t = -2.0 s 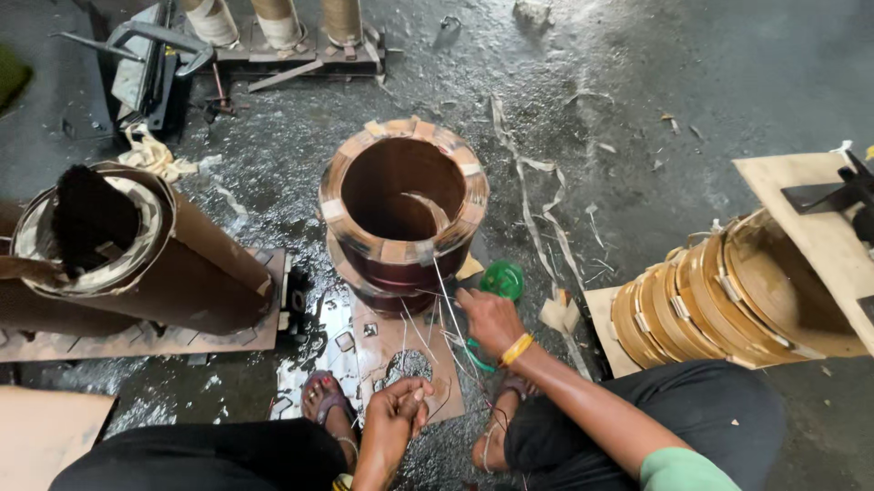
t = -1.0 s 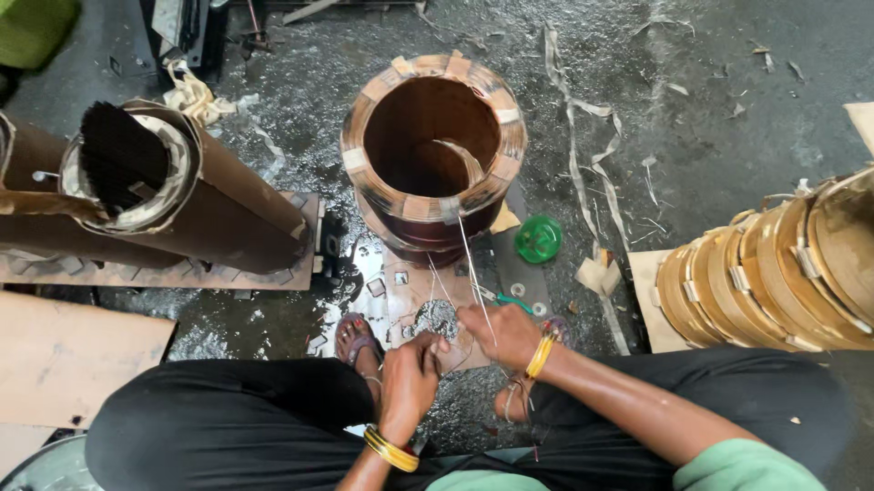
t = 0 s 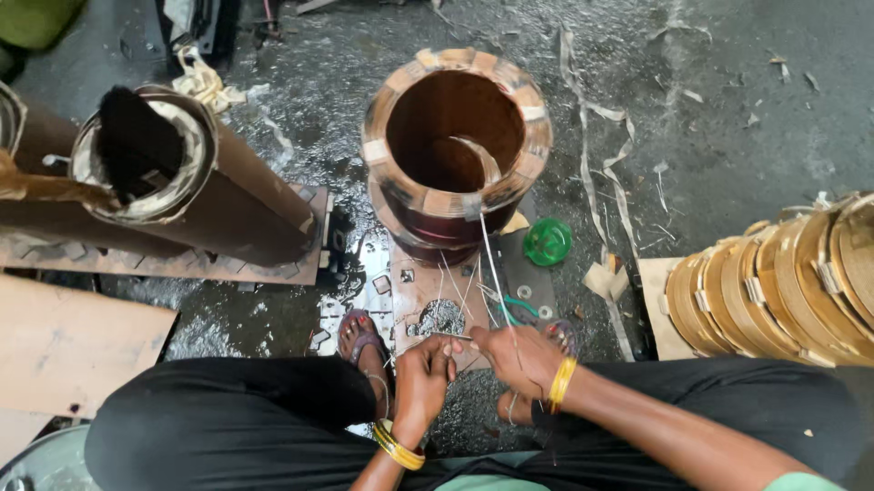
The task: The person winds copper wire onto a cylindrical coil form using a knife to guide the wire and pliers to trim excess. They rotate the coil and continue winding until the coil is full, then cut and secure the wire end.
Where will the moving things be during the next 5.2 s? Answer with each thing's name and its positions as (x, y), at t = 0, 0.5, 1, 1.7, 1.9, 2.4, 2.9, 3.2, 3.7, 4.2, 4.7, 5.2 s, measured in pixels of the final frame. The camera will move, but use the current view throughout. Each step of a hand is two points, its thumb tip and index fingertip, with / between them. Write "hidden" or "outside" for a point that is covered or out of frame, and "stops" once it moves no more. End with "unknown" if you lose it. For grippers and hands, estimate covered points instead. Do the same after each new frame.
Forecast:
small metal knife: (460, 337) (471, 260) (497, 293) (468, 264) (467, 274) (464, 299) (460, 325) (458, 340) (494, 253) (504, 278) hidden hidden
left hand: (448, 346)/(460, 351) (449, 350)/(459, 353) (386, 314)/(403, 273) (442, 342)/(453, 351) (449, 348)/(459, 358) (442, 353)/(445, 350) (443, 368)/(451, 348) (448, 367)/(449, 347) (447, 367)/(459, 348) (378, 276)/(383, 260) (442, 351)/(448, 359) (442, 368)/(442, 344)
right hand: (505, 325)/(499, 319) (507, 288)/(497, 278) (510, 296)/(516, 295) (501, 300)/(497, 290) (503, 303)/(498, 298) (489, 299)/(482, 291) (507, 332)/(500, 321) (511, 336)/(507, 328) (514, 294)/(509, 281) (522, 292)/(526, 289) (496, 297)/(490, 292) (515, 296)/(505, 285)

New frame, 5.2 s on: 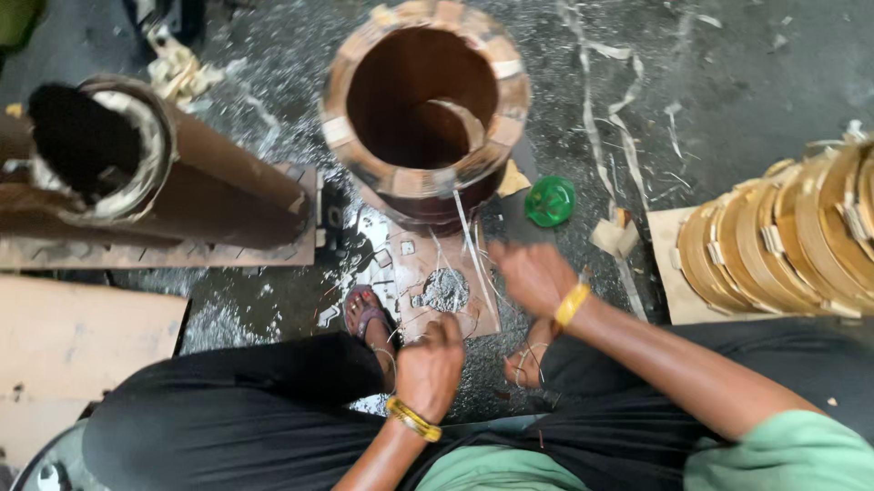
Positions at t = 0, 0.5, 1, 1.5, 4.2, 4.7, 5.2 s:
thin yellow sleeve tube: hidden hidden hidden hidden (424, 58) outside (508, 114)
left hand: (441, 341)/(439, 318) (453, 344)/(448, 321) (433, 335)/(430, 321) (447, 328)/(459, 333) (391, 39)/(396, 45) outside (399, 146)/(405, 113)
right hand: (512, 263)/(502, 253) (514, 276)/(505, 273) (488, 254)/(479, 243) (492, 304)/(466, 290) unknown

